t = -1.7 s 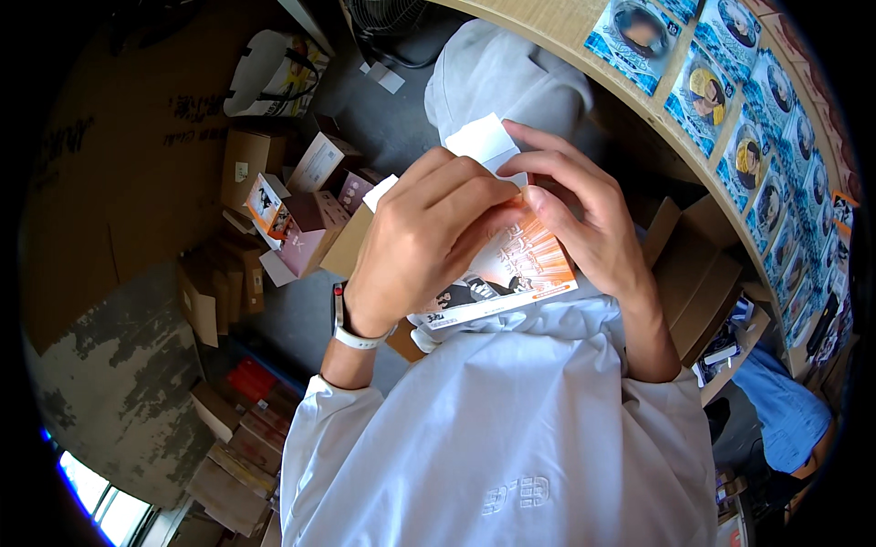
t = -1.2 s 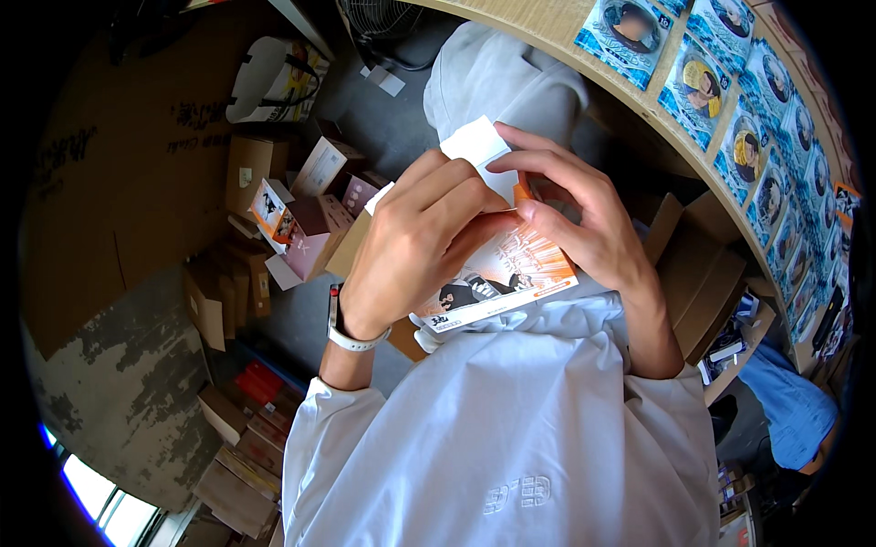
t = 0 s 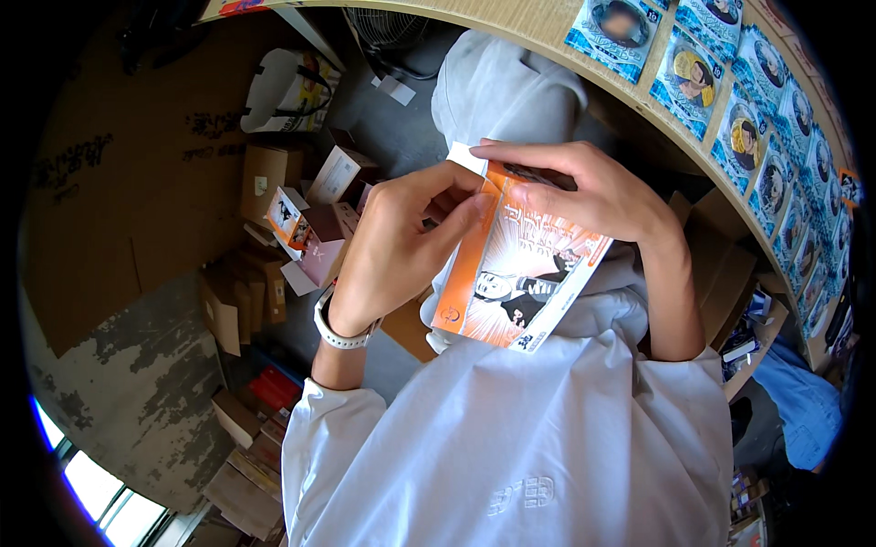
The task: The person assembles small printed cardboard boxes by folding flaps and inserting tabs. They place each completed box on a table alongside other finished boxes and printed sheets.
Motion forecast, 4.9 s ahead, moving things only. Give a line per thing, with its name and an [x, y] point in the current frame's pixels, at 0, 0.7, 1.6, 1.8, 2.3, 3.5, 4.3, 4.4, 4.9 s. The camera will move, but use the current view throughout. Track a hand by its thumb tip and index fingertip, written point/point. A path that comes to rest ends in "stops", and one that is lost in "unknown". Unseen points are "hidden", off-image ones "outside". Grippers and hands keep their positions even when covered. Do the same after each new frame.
orange and white printed cardboard box: [517, 254] [523, 247] [519, 249] [517, 251] [517, 249] [516, 246] [528, 240] [528, 234] [522, 242]
orange cardboard tear strip: [465, 260] [483, 257] [480, 259] [480, 266] [479, 278] [469, 333] [500, 241] [518, 276] [713, 321]
left hand: [481, 201]/[480, 194] [474, 192]/[475, 184] [482, 226]/[466, 213] [483, 235]/[467, 224] [486, 267]/[471, 250] [488, 338]/[489, 324] [476, 287]/[475, 280] [498, 301]/[490, 284] [513, 314]/[490, 305]
right hand: [515, 198]/[487, 164] [497, 175]/[481, 163] [492, 177]/[485, 162] [490, 179]/[486, 163] [490, 181]/[482, 162] [489, 174]/[481, 157] [551, 254]/[510, 216] [552, 270]/[536, 245] [730, 307]/[736, 290]

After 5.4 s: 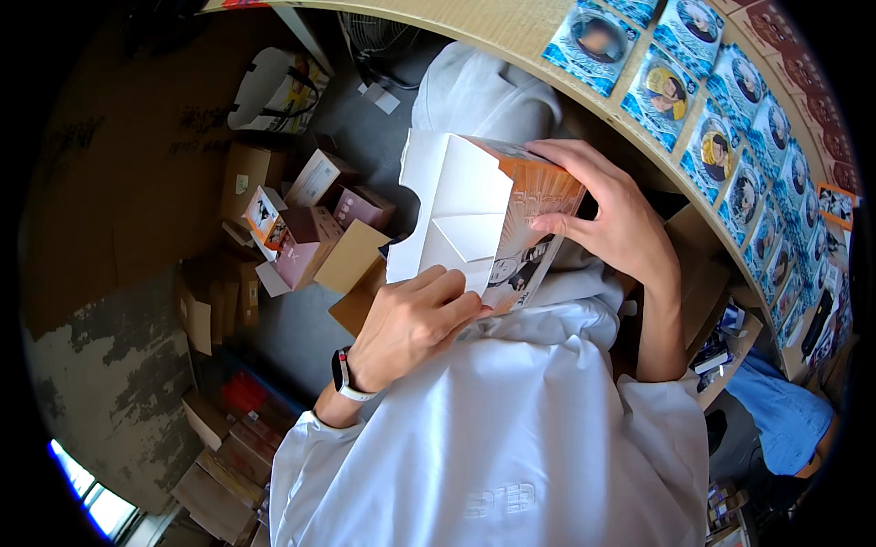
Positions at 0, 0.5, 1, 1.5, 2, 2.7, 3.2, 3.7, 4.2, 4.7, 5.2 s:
orange and white printed cardboard box: [490, 223] [470, 224] [465, 223] [463, 224] [463, 223] [462, 225] [463, 225] [473, 224] [514, 226] [831, 159] [826, 148]
left hand: [478, 313]/[460, 310] [456, 287]/[448, 279] [452, 296]/[442, 287] [450, 296]/[439, 288] [443, 300]/[431, 293] [443, 306]/[436, 296] [437, 296]/[433, 293] [404, 284]/[402, 282] [407, 255]/[406, 259] [477, 284]/[461, 276] [491, 279]/[484, 278]
right hand: [533, 225]/[537, 148] [482, 256]/[478, 152] [478, 256]/[469, 148] [479, 253]/[465, 149] [478, 250]/[464, 147] [478, 252]/[461, 150] [477, 251]/[463, 149] [493, 252]/[497, 145] [553, 240]/[564, 157] [826, 249]/[847, 227] unknown

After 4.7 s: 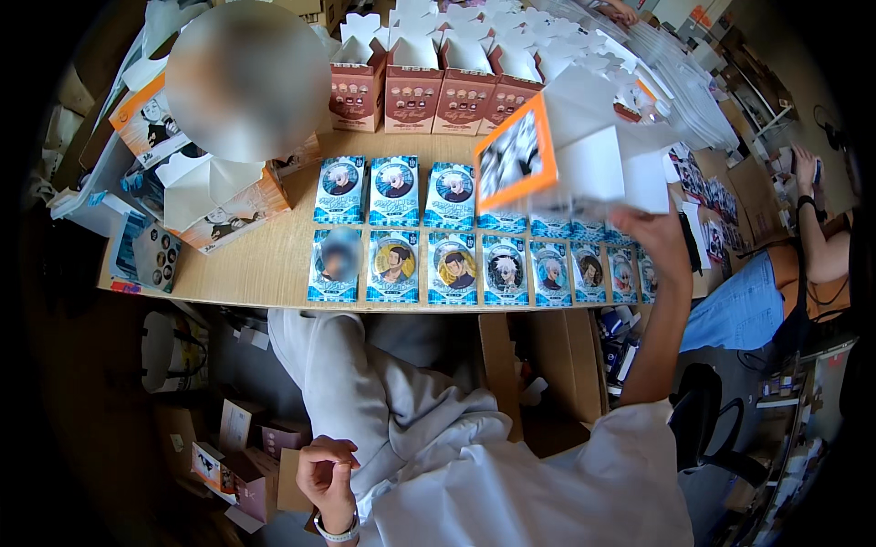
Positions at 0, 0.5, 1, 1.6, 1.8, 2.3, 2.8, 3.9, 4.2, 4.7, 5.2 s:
orange and white printed cardboard box: [564, 153] [571, 138] [558, 131] stops
orange and white printed cardboard box: [159, 118] [159, 118] [159, 118] [159, 118] [159, 118] [159, 118] [159, 118] [291, 451] [308, 448] [324, 438] [332, 436]
left hand: [346, 456]/[339, 456] [359, 449]/[354, 450] [409, 408]/[410, 408] [511, 383]/[503, 394] [507, 377]/[504, 386] [411, 364]/[423, 359] [349, 393]/[362, 382] [307, 429]/[298, 418] [326, 422]/[319, 410] [333, 416]/[324, 406] [340, 409]/[330, 399]
right hand: [608, 218]/[622, 175] [598, 147]/[611, 107] [494, 362]/[481, 348] [511, 388]/[511, 380] [543, 359]/[540, 357] [514, 366]/[506, 362] [237, 76]/outside [332, 421]/[299, 380] [330, 405]/[307, 378] [338, 399]/[313, 380] [350, 395]/[327, 378]

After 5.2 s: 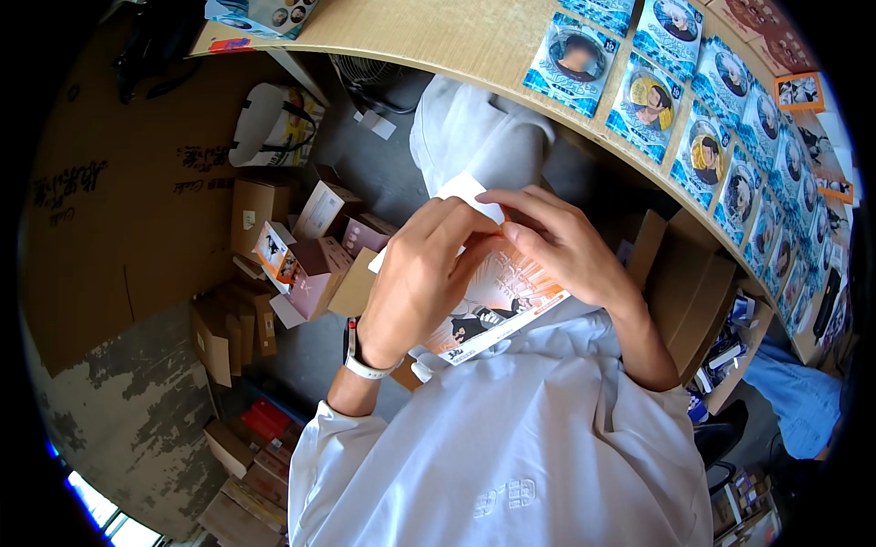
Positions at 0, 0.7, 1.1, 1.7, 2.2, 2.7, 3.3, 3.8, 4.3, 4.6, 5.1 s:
orange and white printed cardboard box: [482, 284] [480, 288] [481, 288] [473, 284] [483, 294] [489, 309] [493, 301] [494, 297] [490, 286] [472, 233] [472, 235]
orange cardboard tear strip: hidden hidden hidden [427, 293] [436, 304] [442, 316] [445, 305] [447, 301] [445, 293] [433, 248] [437, 257]
left hand: [495, 245]/[492, 228] [498, 264]/[482, 245] [488, 266]/[475, 249] [470, 233]/[466, 222] [438, 227]/[442, 218] [448, 241]/[446, 230] [456, 263]/[447, 246] [459, 286]/[445, 266] [458, 284]/[441, 274] [447, 234]/[439, 233] [445, 245]/[430, 236]
right hand: [512, 231]/[487, 197] [508, 248]/[486, 199] [507, 253]/[483, 198] [491, 232]/[463, 185] [462, 215]/[438, 196] [464, 231]/[442, 223] [475, 260]/[444, 212] [477, 250]/[445, 207] [475, 240]/[445, 191] [484, 202]/[483, 123] [472, 225]/[461, 146]

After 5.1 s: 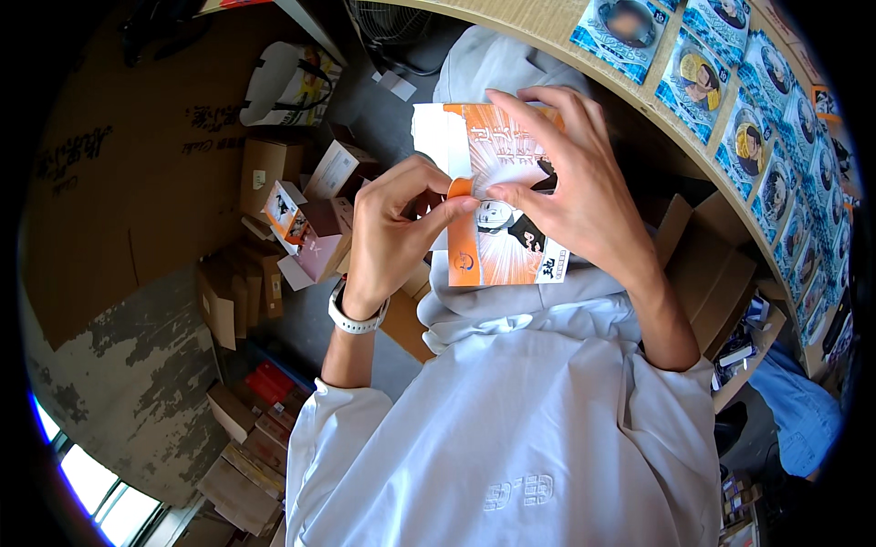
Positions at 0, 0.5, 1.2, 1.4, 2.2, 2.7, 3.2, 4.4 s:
orange and white printed cardboard box: [504, 197] [502, 192] [502, 193] [501, 193] [500, 194] [501, 196] [501, 180] [477, 201]
orange cardboard tear strip: [461, 219] [453, 203] [456, 213] [453, 206] [458, 227] [472, 277] [456, 237] [490, 180]
left hand: [471, 207]/[455, 196] [470, 221]/[450, 211] [472, 237]/[451, 222] [474, 239]/[454, 223] [478, 262]/[461, 240] [467, 286]/[457, 271] [452, 270]/[440, 258] [404, 176]/[411, 133]
right hand: [502, 187]/[497, 100] [503, 201]/[498, 103] [500, 207]/[503, 102] [502, 212]/[505, 111] [501, 228]/[505, 127] [502, 226]/[506, 123] [513, 224]/[523, 138] [521, 237]/[487, 144]

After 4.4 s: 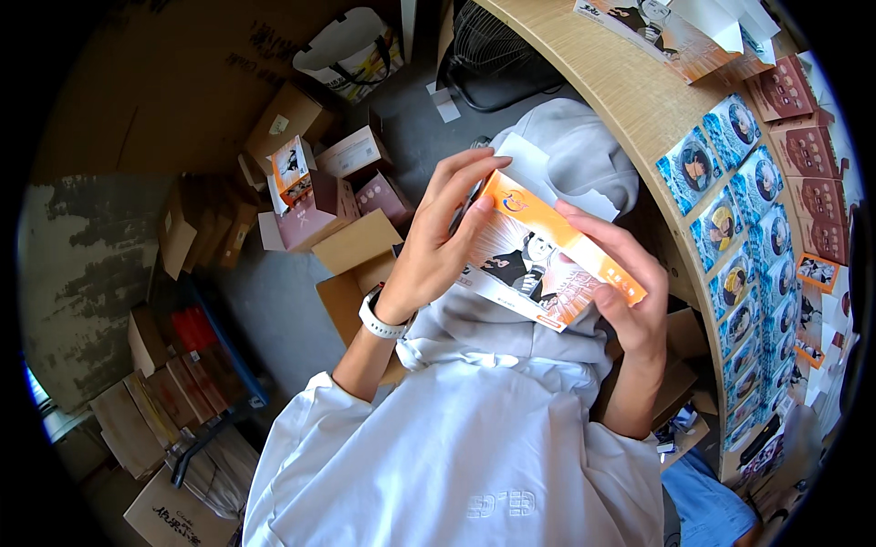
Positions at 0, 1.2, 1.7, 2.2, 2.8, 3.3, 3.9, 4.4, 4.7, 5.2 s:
orange and white printed cardboard box: [547, 249] [536, 278] [527, 265] [545, 267] [542, 275] [552, 271] [550, 272] [552, 276] [546, 275] [577, 276]
orange cardboard tear strip: [565, 238] [549, 227] [692, 281] [640, 386] hidden hidden hidden hidden hidden hidden
left hand: [487, 199]/[506, 167] [506, 235]/[539, 187] [464, 221]/[490, 186] [478, 214]/[502, 183] [508, 240]/[533, 207] [511, 231]/[534, 200] [499, 228]/[525, 199] [501, 231]/[526, 202] [485, 226]/[508, 195] [484, 279]/[504, 243]
right hand: [587, 290]/[576, 210] [552, 230]/[553, 225] [670, 265]/[661, 253] [654, 385]/[654, 381] [566, 296]/[569, 277] [568, 287]/[577, 275] [580, 287]/[585, 279] [578, 289]/[582, 287] [638, 278]/[639, 272] [646, 380]/[642, 376]

